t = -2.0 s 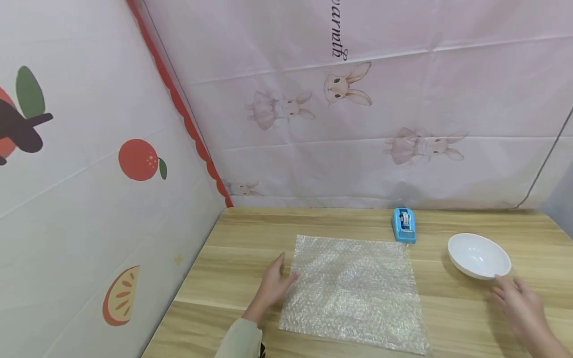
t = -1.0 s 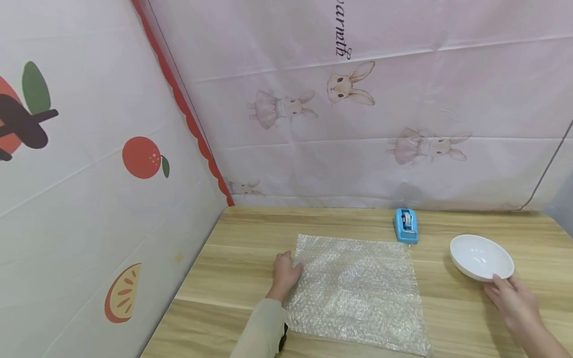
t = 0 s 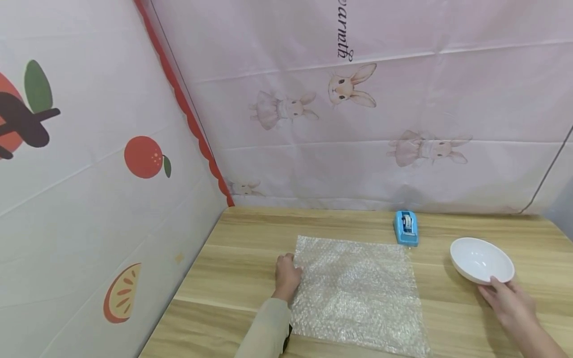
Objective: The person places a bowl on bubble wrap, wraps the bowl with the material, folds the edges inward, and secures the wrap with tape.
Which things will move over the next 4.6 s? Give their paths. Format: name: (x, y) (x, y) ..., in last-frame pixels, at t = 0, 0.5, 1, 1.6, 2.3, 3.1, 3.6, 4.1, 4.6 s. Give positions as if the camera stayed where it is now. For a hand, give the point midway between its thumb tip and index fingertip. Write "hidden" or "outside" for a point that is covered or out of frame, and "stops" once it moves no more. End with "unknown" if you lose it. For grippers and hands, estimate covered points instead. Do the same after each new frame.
white bowl: (482, 262) (482, 262) (481, 261) (460, 263) (434, 269) (401, 273) (381, 275) (359, 270) (354, 269)
right hand: (494, 275) (493, 276) (494, 277) (473, 276) (450, 283) (413, 285) (395, 286) (373, 281) (368, 278)

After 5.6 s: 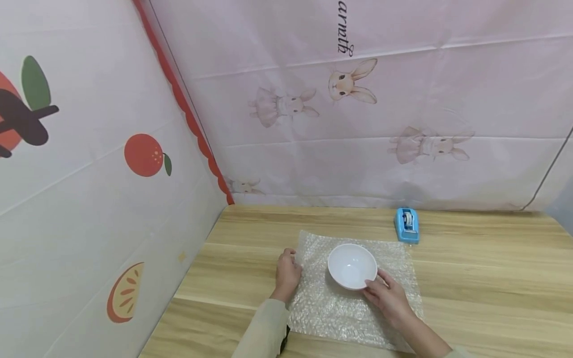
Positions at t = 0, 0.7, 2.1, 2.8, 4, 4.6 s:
left hand: (293, 260) (294, 252) (300, 247) (309, 245) (335, 271) (337, 281)

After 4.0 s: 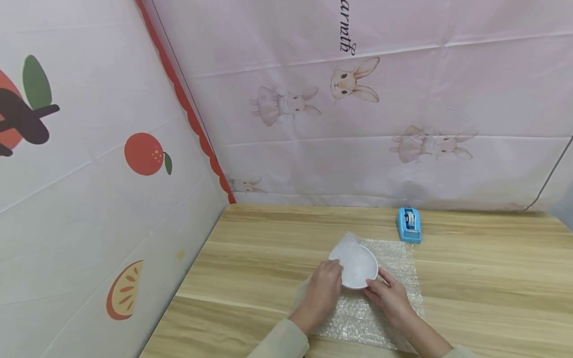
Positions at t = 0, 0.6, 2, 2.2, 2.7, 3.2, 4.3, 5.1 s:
left hand: (336, 270) (339, 281) (338, 285) stops
right hand: (368, 275) (368, 275) (386, 261) (401, 254) (415, 256) (415, 257) (399, 256) (398, 251)

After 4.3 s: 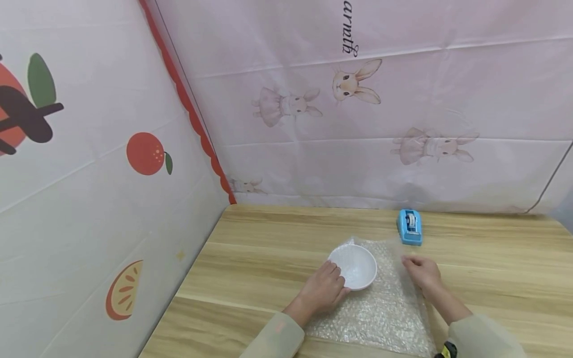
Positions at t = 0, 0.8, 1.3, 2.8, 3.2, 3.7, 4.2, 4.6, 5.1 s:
clear bubble wrap sheet: (362, 295) (361, 295) (362, 295) (357, 297) (357, 298) (356, 299) (356, 304) (353, 302) (348, 299)
left hand: (339, 287) (339, 287) (340, 287) (340, 288) (341, 288) (341, 288) (346, 285) (341, 275) (318, 274)
right hand: (400, 258) (399, 253) (389, 251) (356, 268) (355, 271) (355, 280) (351, 288) stops

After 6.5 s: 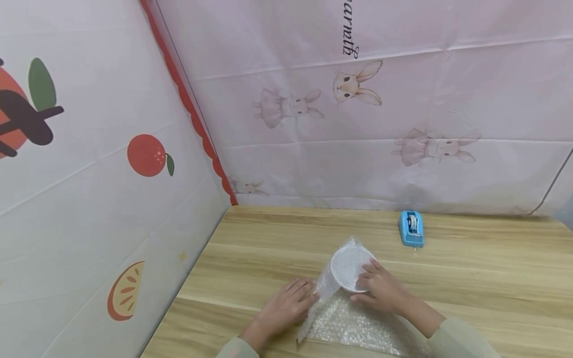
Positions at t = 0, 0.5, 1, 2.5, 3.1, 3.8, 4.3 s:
clear bubble wrap sheet: (347, 300) (347, 300) (347, 300) (351, 298) (355, 296) (359, 295) (360, 295)
left hand: (311, 302) (312, 301) (314, 298) (328, 273) (331, 261) (335, 259) (342, 268)

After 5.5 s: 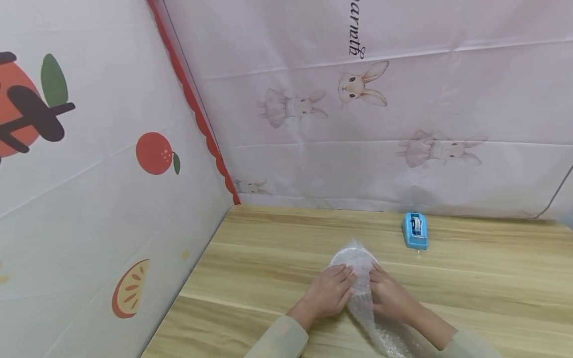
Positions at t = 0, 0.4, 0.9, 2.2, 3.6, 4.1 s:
clear bubble wrap sheet: (363, 297) (364, 297) (368, 298) (369, 299) (374, 300) (375, 300)
right hand: (354, 295) (362, 293) (371, 290) (374, 290) unknown

